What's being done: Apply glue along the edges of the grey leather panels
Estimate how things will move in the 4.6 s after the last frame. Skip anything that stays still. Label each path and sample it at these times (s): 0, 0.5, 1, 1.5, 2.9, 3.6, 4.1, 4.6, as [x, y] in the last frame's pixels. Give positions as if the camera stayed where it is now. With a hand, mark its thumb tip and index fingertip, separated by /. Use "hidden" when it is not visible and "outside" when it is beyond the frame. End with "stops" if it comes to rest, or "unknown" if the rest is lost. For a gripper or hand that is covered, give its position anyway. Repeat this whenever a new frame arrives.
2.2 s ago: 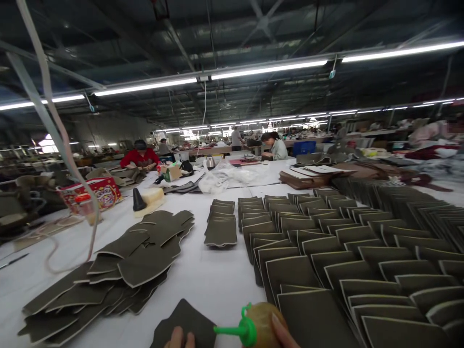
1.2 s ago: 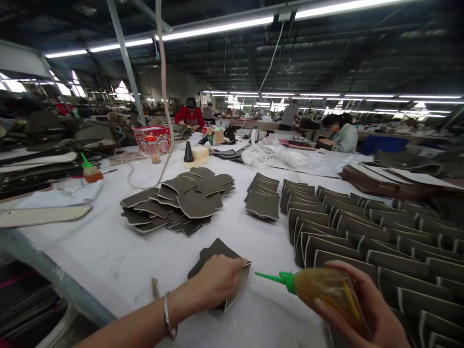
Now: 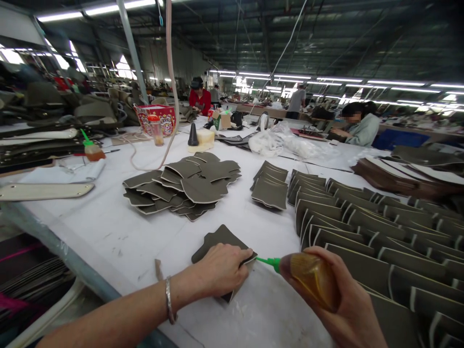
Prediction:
amber glue bottle with green nozzle: [310, 276] [311, 283] [309, 287] [300, 311] [313, 289] [309, 287] [312, 282] [314, 281]
right hand: [294, 277]/[306, 254] [297, 282]/[307, 258] [298, 290]/[307, 265] [295, 309]/[300, 276] [302, 295]/[310, 270] [301, 291]/[308, 267] [304, 282]/[312, 260] [303, 284]/[314, 261]

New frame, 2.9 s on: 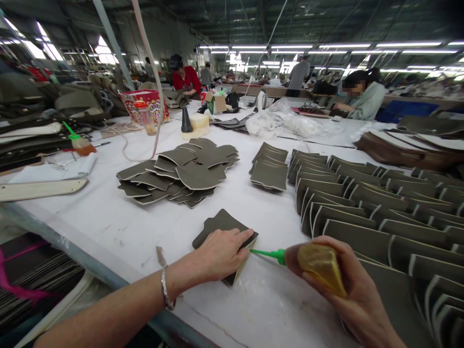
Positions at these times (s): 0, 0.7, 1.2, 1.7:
right hand: [303, 271]/[312, 247] [302, 267]/[309, 244] [305, 259]/[314, 237] [305, 260]/[316, 238]

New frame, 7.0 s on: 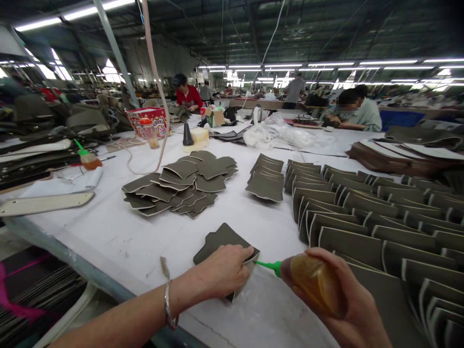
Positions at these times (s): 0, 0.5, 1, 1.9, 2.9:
amber glue bottle with green nozzle: [312, 279] [317, 278] [314, 284] [306, 309] [316, 282]
left hand: [242, 266]/[255, 262] [242, 268]/[258, 258] [241, 267]/[256, 254] stops
right hand: [296, 285]/[307, 254] [304, 278]/[313, 254] [306, 286]/[314, 264] [300, 307]/[305, 278] [308, 284]/[318, 260]

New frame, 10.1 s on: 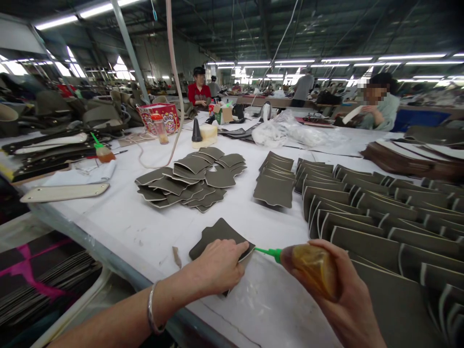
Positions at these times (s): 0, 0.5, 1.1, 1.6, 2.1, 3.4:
amber glue bottle with green nozzle: [309, 268] [307, 274] [303, 282] [301, 294] [299, 298] [326, 269]
right hand: [296, 271]/[307, 247] [298, 269]/[307, 249] [296, 283]/[303, 259] [291, 296]/[298, 272] [292, 297]/[299, 271] [329, 261]/[322, 249]

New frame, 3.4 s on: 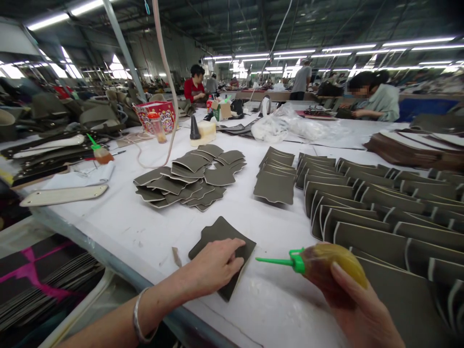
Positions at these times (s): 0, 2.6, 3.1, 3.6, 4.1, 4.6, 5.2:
amber glue bottle with green nozzle: [330, 268] hidden hidden [397, 278] [383, 276] [359, 271] [350, 270]
grey leather panel: [222, 253] [275, 210] stops
grey leather panel: [219, 176] [210, 236] [264, 291] [247, 267] [228, 246] [228, 245] [227, 240]
left hand: [238, 257]/[246, 246] [201, 204]/[194, 209] [260, 317]/[278, 323] [252, 291]/[243, 245] [244, 271]/[248, 256] [245, 275]/[246, 258] [244, 259]/[248, 254]

